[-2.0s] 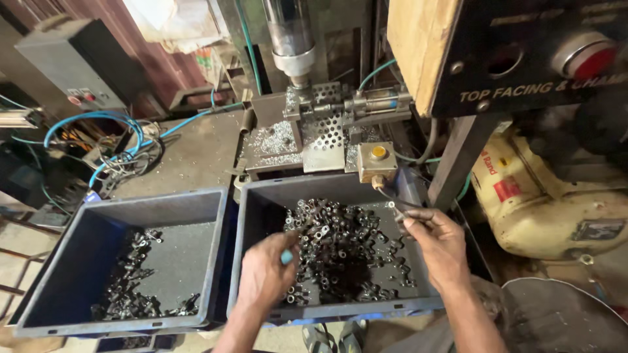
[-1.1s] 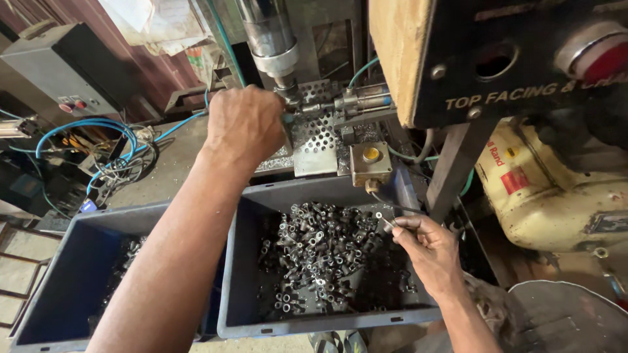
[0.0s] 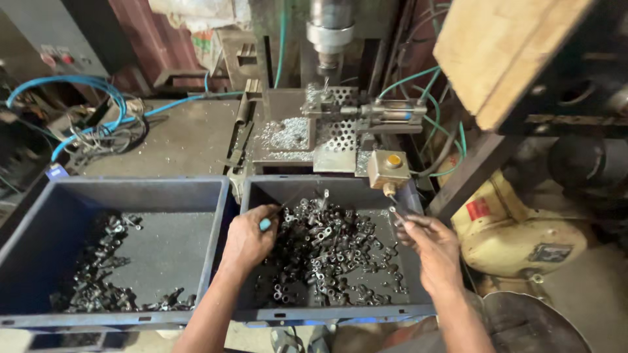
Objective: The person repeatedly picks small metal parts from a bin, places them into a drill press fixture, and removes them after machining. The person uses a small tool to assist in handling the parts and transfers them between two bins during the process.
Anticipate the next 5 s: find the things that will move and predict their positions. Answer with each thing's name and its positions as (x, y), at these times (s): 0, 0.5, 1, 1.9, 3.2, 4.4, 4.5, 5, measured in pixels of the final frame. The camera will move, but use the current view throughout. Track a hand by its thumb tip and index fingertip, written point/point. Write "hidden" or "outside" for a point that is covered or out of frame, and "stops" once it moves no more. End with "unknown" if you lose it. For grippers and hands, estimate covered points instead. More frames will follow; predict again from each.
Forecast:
thin metal tool with blue handle: (275, 214) (277, 211) (279, 211) (278, 210) (118, 233) (353, 250) (354, 250) (285, 241)
small metal eyelet part: (398, 216) (337, 128) (339, 116) (328, 108) stops
left hand: (274, 217)/(275, 207) (275, 219)/(278, 206) (277, 221)/(279, 206) (276, 220)/(278, 204) (125, 261)/(125, 265) (366, 285)/(370, 263) (366, 283)/(370, 264) (286, 281)/(286, 234)
right hand: (409, 226)/(407, 218) (350, 125)/(350, 125) (351, 116)/(353, 116) (386, 169)/(399, 159) (354, 279)/(359, 261) (374, 254)/(367, 254) (373, 255)/(367, 252) (364, 266)/(362, 254)

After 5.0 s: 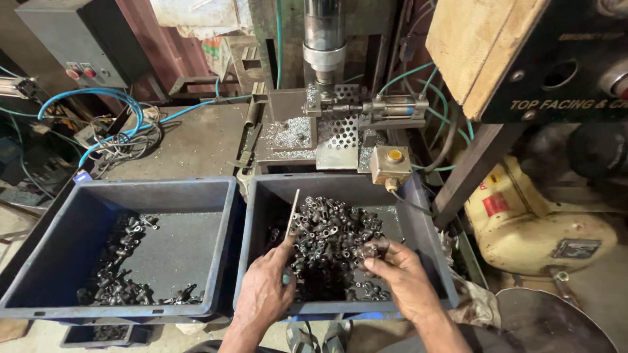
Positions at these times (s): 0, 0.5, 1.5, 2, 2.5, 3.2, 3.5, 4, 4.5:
thin metal tool with blue handle: (289, 237) (287, 257) (304, 119) (327, 113) (327, 110) (279, 202) stops
small metal eyelet part: (368, 252) (374, 230) (412, 218) (404, 220) (403, 220) (377, 203) (333, 137) (341, 112) (328, 107)
left hand: (291, 277)/(290, 230) (287, 271)/(284, 240) (287, 132)/(296, 119) (309, 112)/(305, 115) (310, 119)/(308, 115) (281, 209)/(278, 199) stops
right hand: (369, 262)/(367, 250) (379, 241)/(376, 229) (414, 228)/(414, 224) (410, 232)/(408, 226) (411, 232)/(409, 226) (394, 215)/(392, 207) (349, 139)/(349, 137) (350, 110)/(354, 111) (392, 168)/(406, 157)

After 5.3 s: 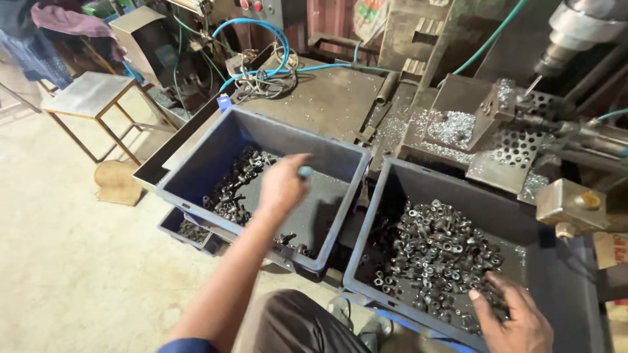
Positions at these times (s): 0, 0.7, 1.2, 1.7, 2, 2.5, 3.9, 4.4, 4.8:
thin metal tool with blue handle: (305, 170) (248, 185) (244, 190) (237, 188) (237, 186) (239, 183) (475, 144) (521, 122) (523, 120)
small metal eyelet part: hidden hidden hidden hidden hidden hidden (513, 287) (500, 281) (501, 279)
left hand: (303, 174)/(310, 158) (242, 208)/(241, 209) (242, 213)/(239, 212) (229, 218)/(234, 219) (238, 219)/(236, 205) (240, 201)/(236, 202) (471, 152)/(476, 138) (499, 113)/(491, 116) (490, 120)/(490, 118)
right hand: (474, 295)/(491, 275) (470, 303)/(480, 285) (481, 308)/(499, 295) (467, 312)/(513, 276) (470, 304)/(499, 276) (472, 302)/(491, 278) (493, 285)/(491, 281) (478, 288)/(484, 279) (486, 286)/(486, 280)

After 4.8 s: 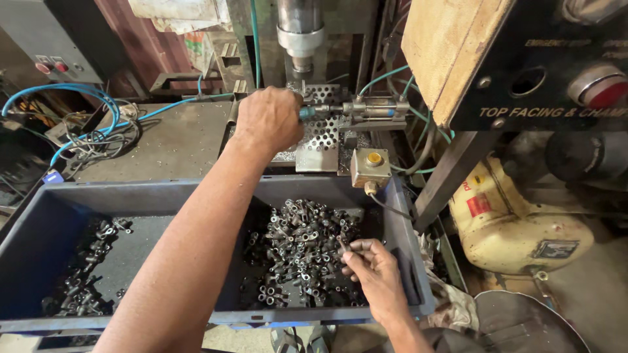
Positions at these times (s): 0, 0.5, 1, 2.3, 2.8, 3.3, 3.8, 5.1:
thin metal tool with blue handle: (312, 112) (256, 207) (256, 203) (257, 199) (195, 201) hidden hidden (302, 247)
small metal eyelet part: (344, 247) (344, 246) (317, 128) (306, 107) stops
left hand: (287, 120)/(289, 117) (261, 210)/(255, 200) (259, 211)/(255, 201) (261, 208)/(257, 197) (216, 202)/(208, 187) (95, 274)/(93, 276) (87, 277)/(89, 281) (317, 263)/(316, 266)
right hand: (348, 255)/(349, 250) (356, 250)/(352, 244) (329, 126)/(330, 125) (373, 163)/(387, 156) (332, 276)/(340, 254) (329, 283)/(335, 261) (347, 271)/(339, 253) (324, 276)/(322, 261)

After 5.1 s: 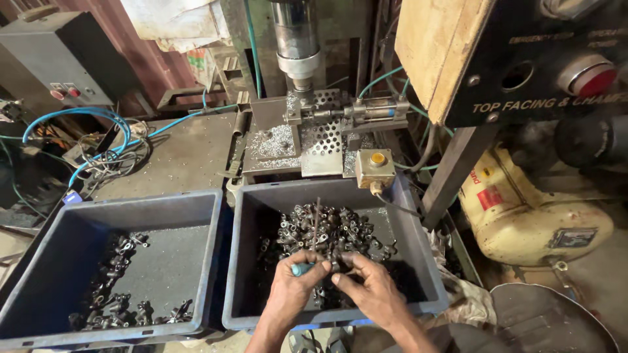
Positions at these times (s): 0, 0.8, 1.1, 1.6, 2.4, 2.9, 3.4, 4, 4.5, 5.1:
thin metal tool with blue handle: (313, 250) (336, 248) (309, 236) (311, 239) (307, 120) (255, 153) (269, 215) (270, 213) (271, 211) (254, 210)
small metal eyelet part: (336, 263) (349, 259) (381, 248) (422, 230) (394, 238) (395, 237) (335, 185) (324, 120) (307, 114) (307, 114)
left hand: (328, 266)/(327, 269) (340, 276)/(341, 260) (322, 264)/(311, 235) (314, 253)/(311, 238) (287, 124)/(285, 125) (267, 162)/(271, 151) (267, 222)/(266, 211) (270, 220)/(269, 209) (270, 221)/(269, 209) (262, 216)/(257, 205)
right hand: (336, 278)/(334, 263) (351, 262)/(347, 255) (384, 256)/(384, 244) (426, 242)/(428, 231) (401, 252)/(400, 242) (402, 250)/(403, 239) (354, 189)/(351, 181) (334, 115)/(339, 116) (372, 160)/(384, 152) (337, 279)/(346, 250)

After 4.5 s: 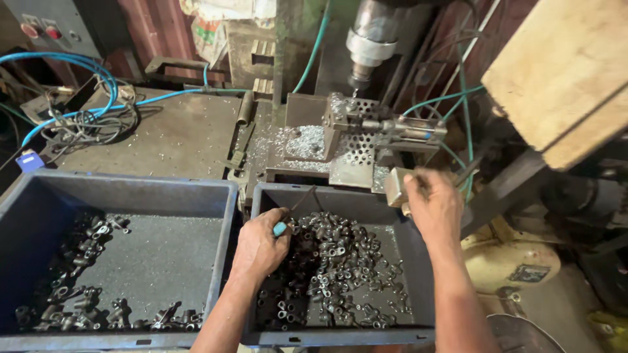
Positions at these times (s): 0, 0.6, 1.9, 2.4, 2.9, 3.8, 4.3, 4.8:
thin metal tool with blue handle: (289, 215) (271, 211) hidden (110, 262) (286, 267) (349, 295) (331, 271) (317, 270)
small metal eyelet part: hidden hidden hidden hidden (307, 267) (372, 285) (384, 267) (382, 263)
left hand: (287, 226)/(286, 212) (280, 219)/(274, 205) (87, 285)/(82, 288) (128, 275)/(106, 273) (298, 267)/(300, 266) (363, 274)/(362, 282) (341, 299)/(330, 297) (318, 297)/(317, 267)
right hand: (404, 180)/(414, 174) (354, 297)/(364, 267) (357, 302)/(360, 281) (358, 297)/(361, 276) (362, 300)/(366, 271) (374, 293)/(374, 271) (394, 265)/(386, 256) (380, 276)/(381, 264)

